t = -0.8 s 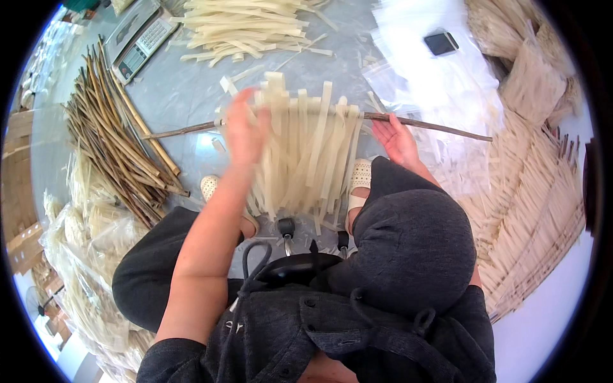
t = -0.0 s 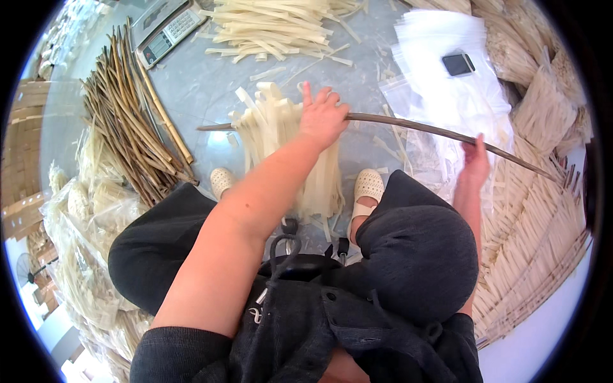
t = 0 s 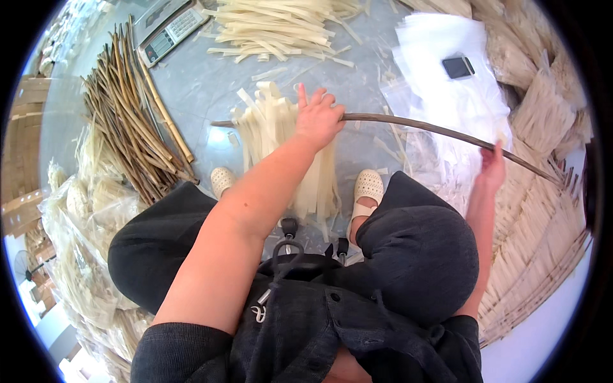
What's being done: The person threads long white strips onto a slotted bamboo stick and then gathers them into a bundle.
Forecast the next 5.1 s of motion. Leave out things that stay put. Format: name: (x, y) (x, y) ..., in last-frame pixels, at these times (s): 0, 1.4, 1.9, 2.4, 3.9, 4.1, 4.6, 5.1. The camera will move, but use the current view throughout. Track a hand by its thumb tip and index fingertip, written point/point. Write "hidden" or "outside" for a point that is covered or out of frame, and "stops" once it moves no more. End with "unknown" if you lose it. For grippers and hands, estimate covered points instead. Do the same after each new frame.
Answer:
long dark bamboo stick: (417, 124) (187, 31) (133, 168) hidden hidden hidden hidden hidden
bunch of long white strips: (281, 144) (278, 150) (278, 150) (277, 152) (275, 44) (285, 59) stops
left hand: (343, 123)/(340, 115) (161, 84)/(172, 110) (138, 168)/(150, 175) (237, 153)/(233, 150) (228, 158)/(237, 156) (219, 160)/(227, 156) (207, 191)/(216, 186) (143, 133)/(146, 155)

